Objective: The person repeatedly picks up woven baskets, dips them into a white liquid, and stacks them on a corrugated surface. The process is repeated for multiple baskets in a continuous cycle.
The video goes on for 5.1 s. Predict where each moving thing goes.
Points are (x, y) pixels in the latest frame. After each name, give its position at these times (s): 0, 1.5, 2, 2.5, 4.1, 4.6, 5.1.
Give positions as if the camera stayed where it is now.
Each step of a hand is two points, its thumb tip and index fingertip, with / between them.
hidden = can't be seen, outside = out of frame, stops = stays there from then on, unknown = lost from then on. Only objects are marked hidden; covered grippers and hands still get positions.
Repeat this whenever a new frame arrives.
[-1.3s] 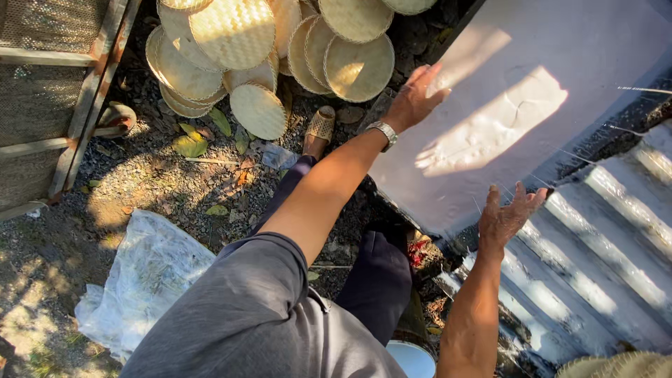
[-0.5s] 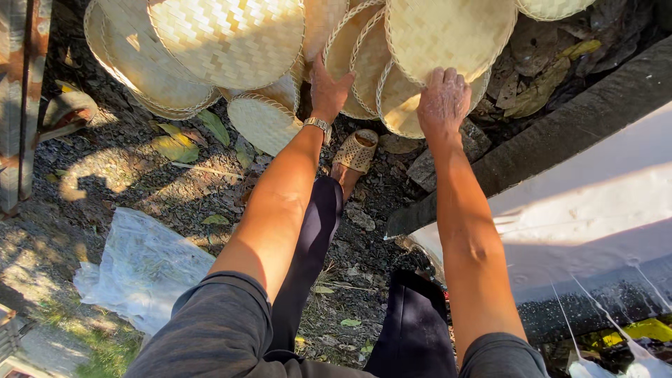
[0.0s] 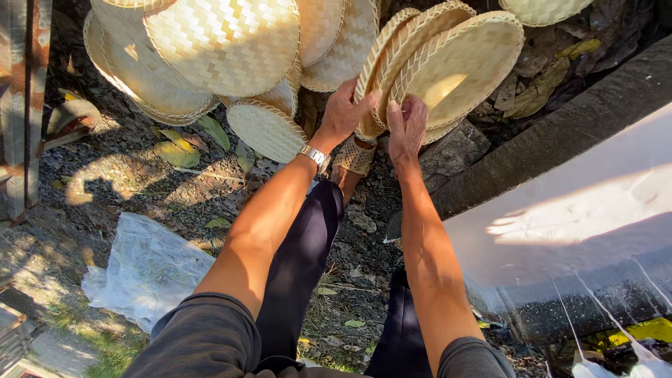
stack of round woven baskets: (438, 71) (437, 150) (453, 162) (633, 264) (517, 232) (500, 233) (508, 228)
right hand: (391, 107)/(407, 94) (433, 195)/(484, 171) (444, 202)/(492, 183) (597, 324)/(626, 302) (513, 296)/(512, 269) (500, 285)/(499, 263) (503, 284)/(502, 259)

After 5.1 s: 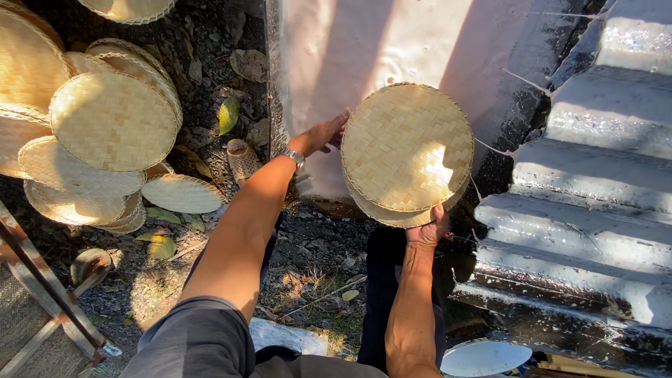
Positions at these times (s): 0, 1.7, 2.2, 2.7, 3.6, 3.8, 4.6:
stack of round woven baskets: (407, 152) (408, 134) (405, 138) (399, 118) (411, 86) stops
left hand: (348, 114)/(349, 133) (401, 2)/(391, 5) unknown
right hand: (439, 207)/(434, 184) (430, 205)/(428, 185) (423, 205)/(421, 185) (420, 187)/(416, 169) (427, 123)/(419, 113) (424, 121)/(410, 115) (405, 126)/(398, 120)

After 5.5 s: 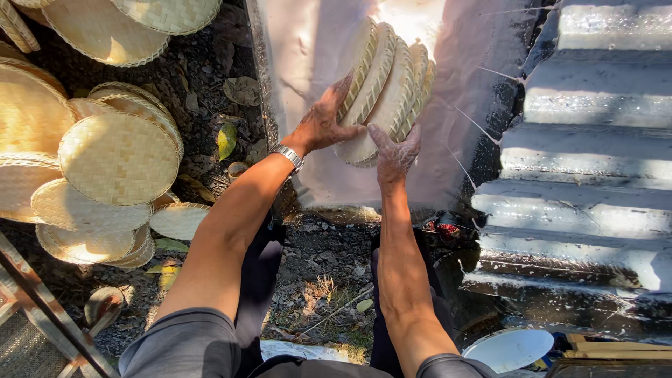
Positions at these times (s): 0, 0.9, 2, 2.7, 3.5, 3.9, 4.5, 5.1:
stack of round woven baskets: (386, 92) outside outside outside stops
left hand: (366, 132)/(354, 70) outside outside (421, 333)/(350, 274) outside outside outside outside
right hand: (371, 122)/(411, 114) outside outside outside outside outside/(477, 348) outside/(465, 364) outside

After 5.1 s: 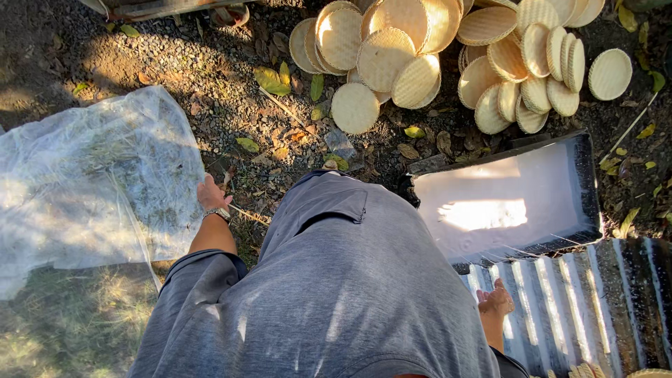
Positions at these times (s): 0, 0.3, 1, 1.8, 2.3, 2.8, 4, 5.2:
stack of round woven baskets: (386, 60) (386, 60) (386, 60) (386, 60) (386, 60) (361, 29) (358, 40) (361, 52)
left hand: (206, 175)/(201, 180) (210, 184)/(203, 192) (274, 222)/(262, 230) (253, 172)/(241, 175) (281, 56)/(267, 47) (339, 55)/(336, 24) (341, 81)/(336, 77) (313, 69)/(316, 72)
right hand: (502, 274)/(496, 279) (488, 261)/(484, 266) (477, 230)/(478, 233) (492, 229)/(498, 231) (397, 104)/(407, 106) (362, 67)/(382, 70) (338, 87)/(351, 85) (354, 105)/(358, 104)

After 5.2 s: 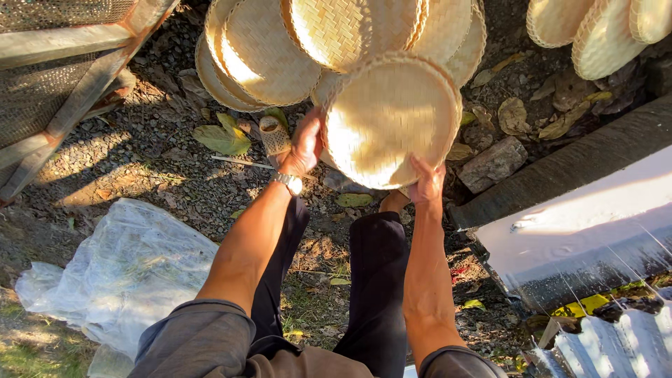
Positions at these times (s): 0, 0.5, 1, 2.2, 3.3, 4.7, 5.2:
stack of round woven baskets: (392, 121) (366, 21) (372, 56) (428, 126) (475, 159) outside outside
small stack of round woven baskets: (269, 48) (269, 48) (269, 48) (269, 48) (304, 129) hidden hidden
left hand: (319, 116)/(328, 111) (309, 1)/outside (314, 43)/(307, 23) (345, 130)/(357, 126) (271, 133)/(265, 129) outside unknown
right hand: (415, 155)/(425, 138) (403, 31)/outside (413, 85)/(420, 59) (432, 181)/(435, 160) (459, 234)/(462, 215) outside outside

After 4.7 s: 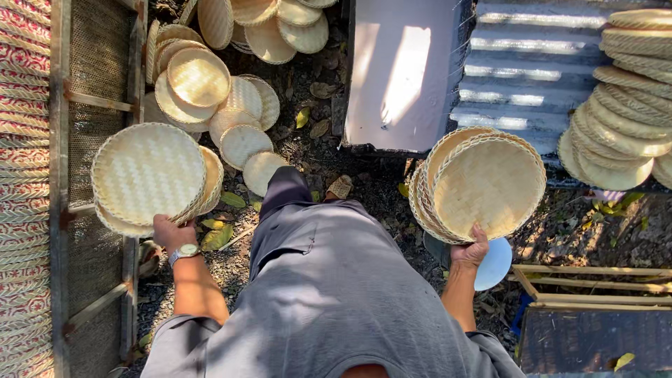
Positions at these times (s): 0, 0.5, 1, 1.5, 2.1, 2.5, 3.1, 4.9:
stack of round woven baskets: (480, 186) (465, 135) (462, 124) (426, 81) (410, 41) (395, 42) (390, 54) (382, 60)
small stack of round woven baskets: (152, 178) (192, 50) outside outside outside (394, 31) (381, 41) (385, 56)
left hand: (167, 216)/(168, 214) (189, 93)/(189, 96) (256, 15)/(252, 16) outside outside (377, 16)/(375, 17) (377, 28)/(369, 10) (379, 63)/(384, 41)
right hand: (477, 226)/(474, 213) (451, 176)/(452, 167) (446, 158)/(448, 153) (427, 112)/(436, 111) (413, 64)/(419, 68) (404, 60)/(408, 62) (369, 109)/(371, 107) (391, 74)/(394, 78)

